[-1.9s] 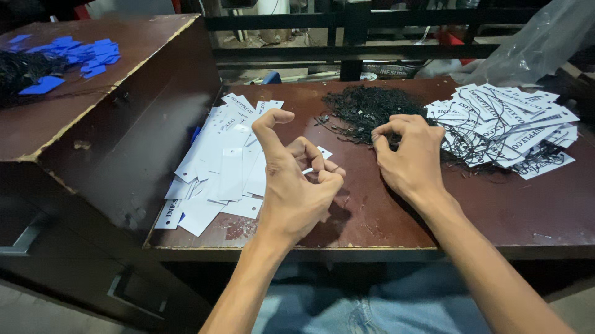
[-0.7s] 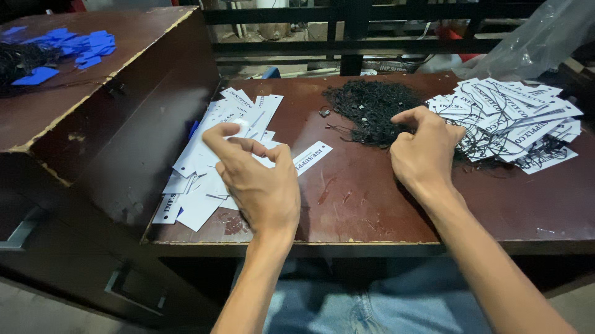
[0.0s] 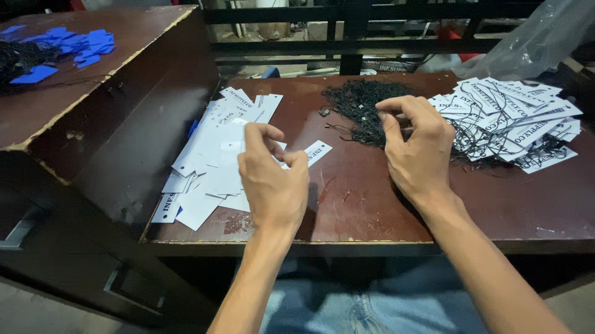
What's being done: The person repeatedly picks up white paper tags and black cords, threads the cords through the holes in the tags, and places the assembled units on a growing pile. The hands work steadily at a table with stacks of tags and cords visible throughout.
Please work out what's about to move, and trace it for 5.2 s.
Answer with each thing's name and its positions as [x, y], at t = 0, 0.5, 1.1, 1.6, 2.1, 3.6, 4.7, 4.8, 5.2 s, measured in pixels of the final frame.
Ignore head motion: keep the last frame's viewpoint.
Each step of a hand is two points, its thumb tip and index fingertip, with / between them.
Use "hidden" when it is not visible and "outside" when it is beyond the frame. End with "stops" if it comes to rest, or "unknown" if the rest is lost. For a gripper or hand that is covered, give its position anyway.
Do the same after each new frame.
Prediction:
white printed paper tag: [307, 159] [307, 159] [307, 159] [307, 159] [307, 159] [326, 150] [277, 145] stops
thin black cord: hidden hidden hidden [394, 141] [349, 158] [353, 149] stops
left hand: [285, 163]/[276, 140] [289, 165]/[282, 147] [284, 162]/[274, 143] [298, 164]/[302, 154] [340, 160]/[338, 130] [322, 160]/[309, 150] [247, 161]/[199, 139] [237, 161]/[206, 137] [232, 160]/[200, 117]
right hand: [386, 111]/[378, 107] [382, 123]/[379, 120] [392, 131]/[394, 133] [390, 139]/[389, 138] [351, 168]/[328, 146] [357, 151]/[353, 151] stops

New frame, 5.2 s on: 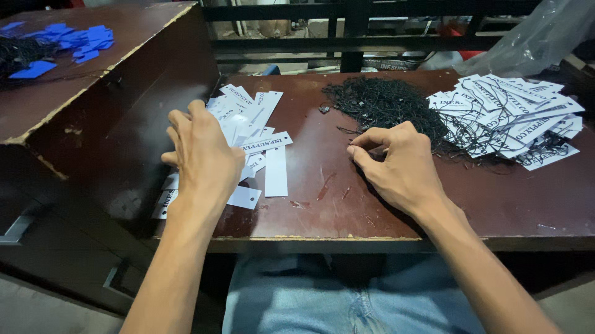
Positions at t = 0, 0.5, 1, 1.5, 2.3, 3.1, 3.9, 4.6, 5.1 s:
white printed paper tag: hidden hidden hidden [348, 149] [356, 137] [355, 136] [357, 141] [348, 140] [350, 143]
thin black cord: [352, 146] [352, 145] [352, 145] [366, 131] [376, 135] [373, 138] [381, 145] [376, 139] [370, 133]
left hand: [231, 157]/[198, 114] [253, 158]/[242, 126] [259, 144]/[250, 105] [365, 147]/[356, 116] [370, 160]/[346, 107] [357, 153]/[358, 118] [351, 162]/[356, 120] [338, 161]/[339, 134] [338, 166]/[340, 142]
right hand: [357, 153]/[352, 151] [357, 153]/[354, 148] [356, 152]/[352, 146] [366, 135]/[360, 125] [368, 128]/[371, 124] [367, 124]/[363, 119] [368, 122]/[363, 126] [376, 119]/[372, 131] [349, 139]/[359, 136]

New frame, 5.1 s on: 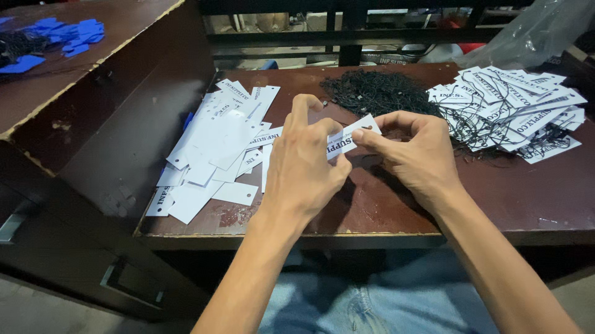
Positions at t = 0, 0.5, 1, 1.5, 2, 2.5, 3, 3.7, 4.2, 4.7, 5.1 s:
white printed paper tag: [348, 138] [343, 139] [312, 125] [266, 118] [270, 107] [268, 101] [278, 90] [307, 99] [334, 97] [337, 102] [384, 91]
thin black cord: [368, 128] [376, 122] [351, 116] [334, 114] [343, 121] [342, 121] [337, 117] [339, 146] [362, 150] [367, 151] hidden
left hand: [336, 162]/[338, 138] [331, 164]/[327, 141] [309, 156]/[296, 135] [268, 145]/[252, 126] [264, 135]/[257, 114] [288, 119]/[278, 106] [301, 103]/[297, 96] [324, 118]/[320, 107] [357, 122]/[350, 109] [364, 127]/[361, 122] [329, 140]/[318, 129]
right hand: [347, 134]/[358, 131] [376, 116]/[376, 115] [372, 124]/[373, 117] [370, 126]/[370, 120] [366, 127]/[366, 119] [364, 130]/[363, 124] [369, 130]/[369, 125] [363, 127]/[366, 109] [355, 127]/[361, 127] [356, 137]/[359, 142] [391, 120]/[391, 121]

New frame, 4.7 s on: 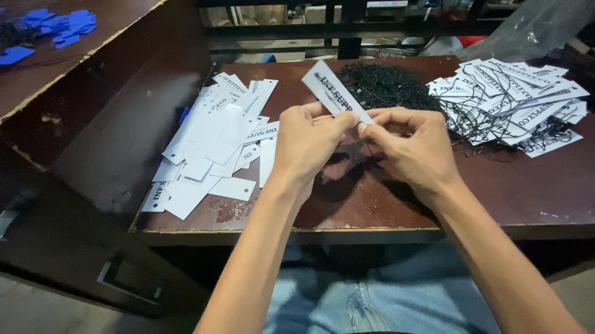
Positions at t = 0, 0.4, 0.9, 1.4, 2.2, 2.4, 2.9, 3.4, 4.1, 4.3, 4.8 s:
white printed paper tag: [336, 96] [383, 84] [534, 67] [513, 82] hidden hidden hidden hidden hidden hidden hidden
thin black cord: hidden hidden hidden hidden hidden hidden hidden hidden [351, 127] [351, 125] [338, 117]
blank white paper tag: [267, 162] hidden hidden hidden hidden hidden [262, 156] [244, 156] stops
left hand: [362, 121]/[360, 116] [327, 134]/[316, 123] [320, 140]/[311, 142] [319, 142]/[310, 146] [317, 141]/[308, 149] [294, 131]/[288, 117] [264, 131]/[233, 131] [247, 135]/[237, 116] [245, 119]/[245, 106] [249, 110]/[249, 104] [266, 105]/[265, 101]
right hand: [355, 131]/[358, 136] [390, 114]/[390, 115] [519, 96]/[519, 96] [494, 96]/[502, 97] [449, 103]/[477, 94] [467, 87]/[491, 81] [391, 114]/[390, 107] [391, 128]/[391, 122] [360, 126]/[357, 125] [358, 127]/[361, 129] [339, 122]/[345, 125]

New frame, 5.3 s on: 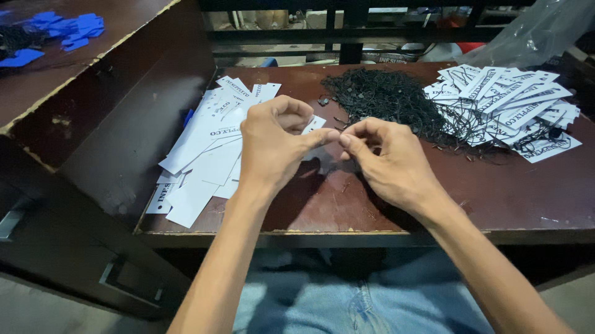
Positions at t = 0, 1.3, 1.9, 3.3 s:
white printed paper tag: [311, 127] [334, 145] [338, 146] [342, 131]
thin black cord: [340, 135] [355, 141] [359, 137] [378, 121]
left hand: [332, 133]/[311, 111] [365, 158]/[347, 128] [360, 165]/[353, 124] [342, 156]/[325, 138]
right hand: [340, 139]/[335, 146] [352, 137]/[377, 122] [354, 139]/[367, 127] [383, 113]/[385, 107]

